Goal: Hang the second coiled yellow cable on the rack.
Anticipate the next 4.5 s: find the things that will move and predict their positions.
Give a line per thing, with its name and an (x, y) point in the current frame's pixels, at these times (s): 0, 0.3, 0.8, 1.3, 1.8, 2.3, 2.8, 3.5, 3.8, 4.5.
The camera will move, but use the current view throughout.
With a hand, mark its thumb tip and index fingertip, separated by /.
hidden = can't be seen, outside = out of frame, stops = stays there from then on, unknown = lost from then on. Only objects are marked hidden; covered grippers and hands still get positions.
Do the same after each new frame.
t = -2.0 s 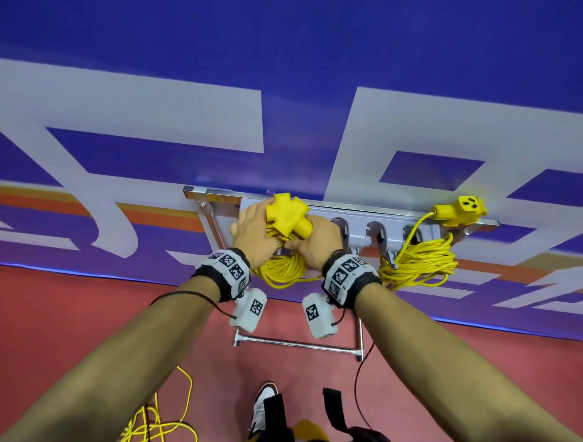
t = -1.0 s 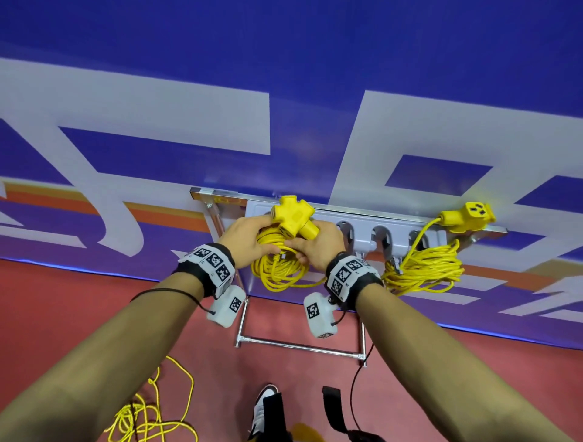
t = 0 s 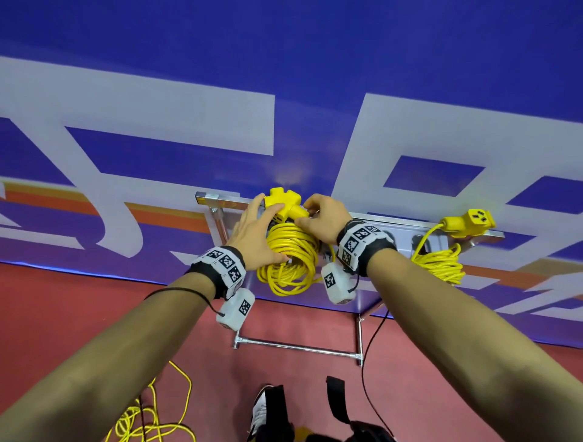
coiled yellow extension cable: (291, 246) (291, 244) (288, 242) (287, 245) (286, 239) (286, 244) (290, 247) (288, 239) (287, 238) (283, 235)
left hand: (288, 259)/(280, 204) (289, 261)/(281, 206) (285, 256)/(274, 202) (284, 261)/(276, 208) (285, 256)/(273, 204) (283, 264)/(274, 209) (287, 267)/(277, 212) (281, 254)/(282, 230) (278, 245)/(279, 223) (281, 239)/(276, 223)
right hand: (297, 220)/(305, 209) (303, 225)/(311, 208) (296, 258)/(301, 234) (299, 261)/(303, 234) (289, 252)/(299, 227) (299, 261)/(301, 234) (299, 274)/(303, 238) (299, 254)/(301, 248) (294, 249)/(301, 248) (290, 247)/(301, 222)

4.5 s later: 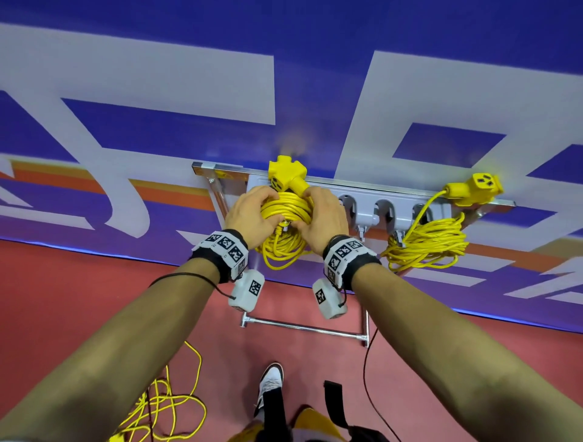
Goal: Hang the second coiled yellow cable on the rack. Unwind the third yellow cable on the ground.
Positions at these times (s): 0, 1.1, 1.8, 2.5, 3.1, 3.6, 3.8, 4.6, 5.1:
coiled yellow extension cable: (286, 214) (293, 222) (293, 227) (293, 227) (293, 227) hidden hidden hidden hidden
tangled yellow extension cable: (161, 403) (161, 403) (161, 403) (161, 403) (161, 403) (161, 403) (161, 403) (147, 378) (143, 381)
left hand: (283, 219)/(278, 202) (290, 235)/(282, 201) (288, 295)/(268, 239) outside outside outside outside outside outside
right hand: (292, 226)/(304, 201) (300, 243)/(311, 194) (301, 297)/(315, 251) outside outside outside outside outside outside

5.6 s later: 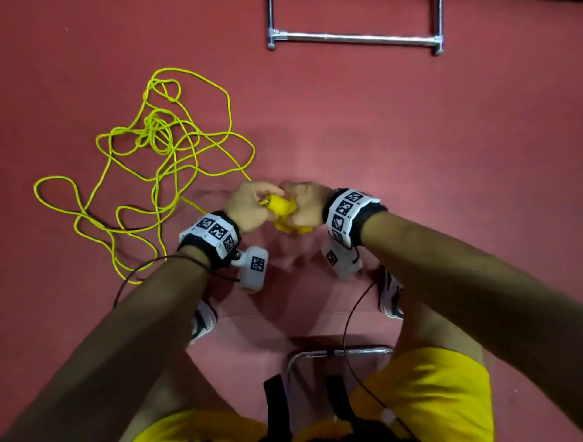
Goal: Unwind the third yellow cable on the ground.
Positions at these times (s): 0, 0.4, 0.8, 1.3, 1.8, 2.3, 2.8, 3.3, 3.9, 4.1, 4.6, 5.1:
tangled yellow extension cable: (162, 159) (218, 199) (240, 257) (271, 341) (279, 305) (283, 300) (287, 292) (295, 284) (332, 306) (348, 301) (356, 280) (366, 283)
left hand: (272, 221)/(281, 200) (301, 224)/(290, 217) (319, 260)/(334, 268) (413, 376)/(422, 380) (376, 322)/(377, 333) (414, 358)/(425, 362) (348, 303)/(367, 314) (404, 344)/(410, 341) (402, 323)/(408, 322) (404, 332)/(410, 334) (379, 306)/(389, 316) (396, 311)/(403, 309)
right hand: (282, 225)/(282, 214) (345, 264)/(344, 251) (374, 333)/(369, 326) (414, 333)/(398, 348) (393, 386)/(394, 399) (397, 312)/(396, 327) (395, 366)/(392, 369) (408, 308)/(409, 319) (413, 315)/(412, 320) (399, 311)/(404, 322) (402, 322)/(394, 328) (411, 331)/(411, 350)

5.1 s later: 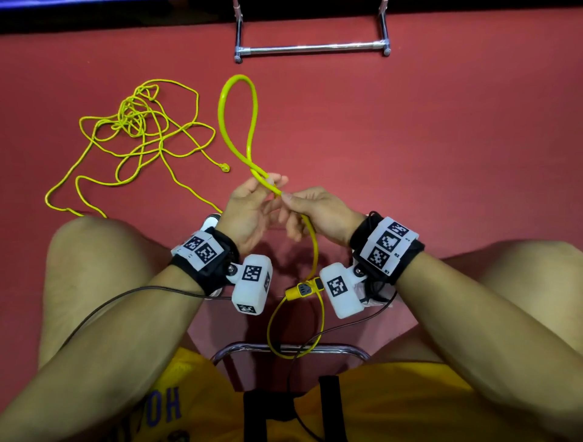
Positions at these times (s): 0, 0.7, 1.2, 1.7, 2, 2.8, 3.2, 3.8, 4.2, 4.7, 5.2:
tangled yellow extension cable: (255, 175) (229, 190) (259, 200) (261, 232) (250, 190) (258, 193) (249, 200) (257, 188) (265, 196) (259, 193) (270, 190)
left hand: (271, 182)/(280, 179) (234, 196)/(218, 197) (259, 168)/(279, 173) (287, 214)/(297, 223) (267, 187)/(288, 216) (307, 241)/(313, 233) (245, 180)/(255, 189) (264, 197)/(273, 212) (281, 207)/(286, 211) (247, 189)/(263, 202) (303, 234)/(304, 246)
right hand: (281, 196)/(283, 220) (327, 148)/(324, 160) (282, 246)/(284, 246) (329, 182)/(320, 190) (294, 193)/(283, 194) (307, 186)/(305, 189) (290, 273)/(281, 272) (294, 213)/(287, 208) (300, 206)/(291, 208) (293, 217)/(285, 207) (293, 197)/(295, 210)

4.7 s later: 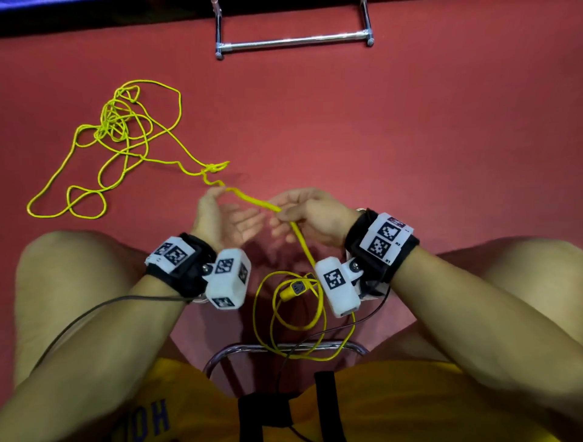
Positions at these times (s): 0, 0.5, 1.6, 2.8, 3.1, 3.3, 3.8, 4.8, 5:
tangled yellow extension cable: (241, 195) (253, 191) (251, 204) (248, 171) (239, 190) (233, 209) (272, 189) (280, 202) (280, 198)
left hand: (230, 191)/(248, 203) (290, 234)/(291, 247) (304, 253)/(299, 259) (254, 172)/(251, 171) (212, 171)/(211, 172) (202, 170)/(204, 172) (305, 249)/(309, 232) (307, 247)/(317, 245) (279, 229)/(297, 233)
right hand: (278, 217)/(269, 208) (278, 197)/(281, 210) (277, 222)/(282, 225) (274, 265)/(265, 262) (275, 220)/(289, 238) (274, 260)/(285, 276) (292, 182)/(295, 194) (290, 195)/(292, 207) (298, 206)/(294, 207)

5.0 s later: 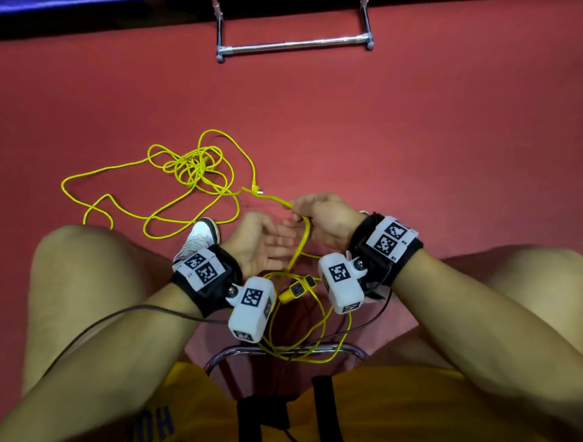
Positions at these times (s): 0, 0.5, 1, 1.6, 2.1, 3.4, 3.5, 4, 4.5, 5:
tangled yellow extension cable: (278, 200) (255, 228) (278, 200) (278, 232) (280, 214) (289, 185) (276, 184) (267, 213) (264, 184) (256, 209)
left hand: (277, 231)/(295, 236) (258, 200)/(258, 196) (281, 230)/(294, 233) (289, 238)/(295, 235) (281, 217)/(286, 220) (263, 206)/(261, 211) (267, 201)/(264, 196) (269, 219)/(273, 212) (223, 178)/(218, 173) (221, 183)/(228, 180)
right hand: (296, 208)/(293, 209) (290, 235)/(279, 237) (299, 210)/(289, 208) (277, 202)/(288, 223) (298, 222)/(296, 227) (310, 167)/(301, 185) (296, 178)/(288, 198) (268, 231)/(283, 224) (332, 165)/(329, 180) (325, 162)/(323, 176)

